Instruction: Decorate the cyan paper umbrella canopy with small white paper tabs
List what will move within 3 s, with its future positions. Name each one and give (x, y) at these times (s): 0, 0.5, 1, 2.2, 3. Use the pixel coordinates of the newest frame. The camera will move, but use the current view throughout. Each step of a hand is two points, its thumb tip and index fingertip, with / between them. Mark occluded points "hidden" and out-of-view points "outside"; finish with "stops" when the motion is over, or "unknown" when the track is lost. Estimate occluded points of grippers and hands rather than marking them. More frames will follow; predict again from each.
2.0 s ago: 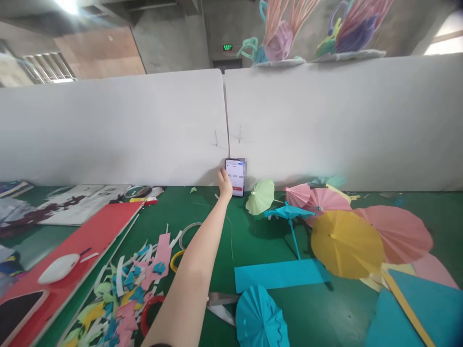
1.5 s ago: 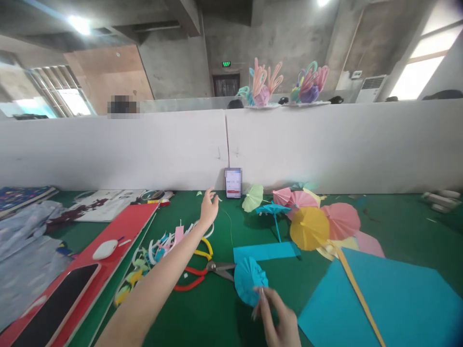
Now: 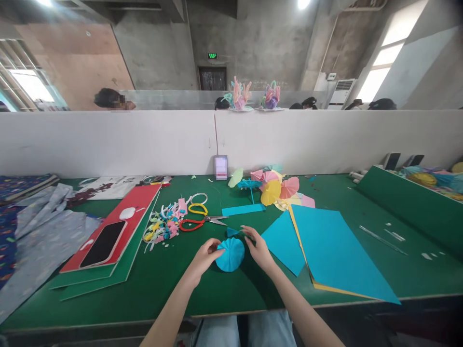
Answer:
cyan pleated paper umbrella canopy: (230, 254) (230, 230) (237, 223) (240, 230) (242, 230)
small cyan paper cone: (233, 231) (248, 209) hidden hidden hidden
left hand: (225, 246)/(224, 243) (223, 212)/(223, 209) (222, 193)/(222, 197) (226, 196)/(218, 208) (230, 195)/(218, 206)
right hand: (241, 239)/(241, 230) (246, 214)/(246, 208) (231, 201)/(231, 202) (230, 204)/(230, 193) (232, 206)/(231, 189)

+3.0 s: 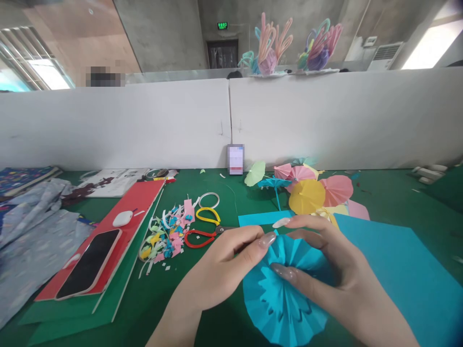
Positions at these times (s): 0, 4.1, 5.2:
cyan pleated paper umbrella canopy: (287, 287) (307, 326) (294, 323)
right hand: (279, 261)/(281, 227) (310, 314)/(302, 294) (294, 309)/(289, 302)

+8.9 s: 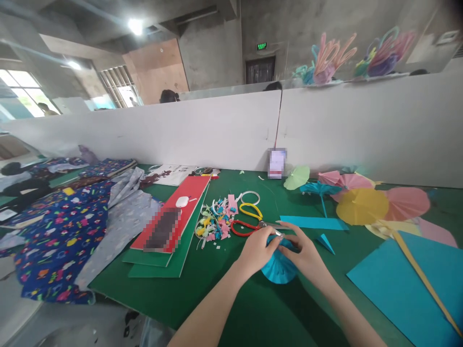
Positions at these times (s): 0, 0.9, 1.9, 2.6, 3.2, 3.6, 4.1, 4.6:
cyan pleated paper umbrella canopy: (280, 260) (280, 252) (287, 251) (286, 252) (286, 248) (285, 259) stops
left hand: (282, 238)/(280, 236) (275, 228)/(265, 239) (280, 230)/(269, 242) (284, 234)/(272, 245) (277, 230)/(267, 242) (279, 233)/(271, 244) (282, 234)/(269, 245) (283, 239)/(269, 248)
right hand: (279, 244)/(278, 223) (274, 248)/(276, 249) (279, 246)/(279, 240) (277, 248)/(282, 245) (281, 241)/(279, 244) (280, 249)/(280, 253) (282, 258)/(282, 260) (282, 257)/(285, 261)

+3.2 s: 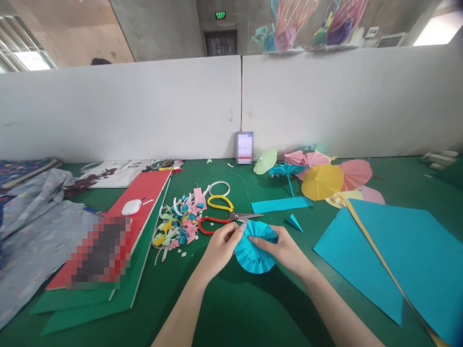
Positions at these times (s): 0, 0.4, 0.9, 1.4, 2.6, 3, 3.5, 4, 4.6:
cyan pleated paper umbrella canopy: (256, 247) (256, 260) (259, 263) (257, 263) (260, 274) (254, 272) (252, 264) (256, 267) (250, 262)
left hand: (245, 227)/(235, 243) (248, 230)/(240, 245) (251, 232)/(238, 247) (253, 237)/(238, 251) (257, 249)/(244, 256) (254, 246)/(241, 252) (249, 240)/(243, 250) (248, 237)/(242, 251) (253, 241)/(242, 253)
right hand: (250, 240)/(249, 242) (249, 251)/(250, 254) (252, 263)/(253, 262) (251, 262)/(256, 263) (252, 264)/(267, 266) (249, 266)/(256, 264) (246, 262)/(249, 261) (249, 265)/(249, 258) (248, 259)/(253, 257)

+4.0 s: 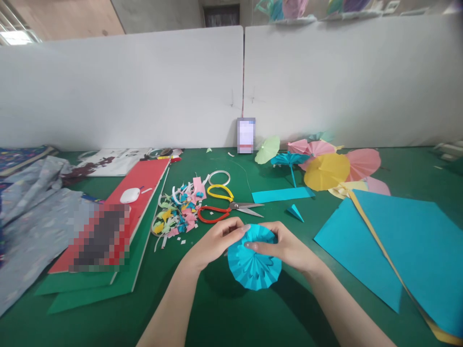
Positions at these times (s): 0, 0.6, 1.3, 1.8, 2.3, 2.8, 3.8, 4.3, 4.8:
right hand: (248, 254)/(247, 247) (247, 248)/(252, 247) (247, 242)/(247, 239) (245, 252)/(245, 250) (245, 250)/(247, 247) (246, 247)/(249, 245) (247, 240)/(251, 241) (247, 233)/(243, 237) (244, 247)/(252, 251)

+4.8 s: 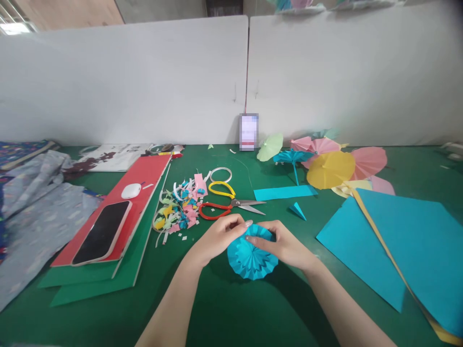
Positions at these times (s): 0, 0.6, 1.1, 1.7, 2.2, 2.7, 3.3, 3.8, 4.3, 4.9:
cyan pleated paper umbrella canopy: (252, 251) (250, 250) (252, 253) (249, 228) (252, 221) (249, 215) (252, 216) (254, 214) (254, 216) (256, 224)
left hand: (250, 224)/(243, 235) (251, 223)/(242, 236) (253, 227)/(243, 236) (237, 207)/(233, 216) (233, 205)/(231, 217) (230, 202)/(225, 218) (231, 203)/(231, 215) (233, 203)/(230, 218) (238, 203)/(229, 220) (245, 208)/(237, 224)
right hand: (246, 244)/(254, 248) (249, 237)/(248, 238) (248, 240)/(251, 239) (255, 222)/(246, 221) (263, 211)/(258, 217) (271, 207)/(269, 223) (275, 207)/(275, 224) (276, 205)/(273, 221) (272, 204)/(268, 216) (266, 207)/(262, 217)

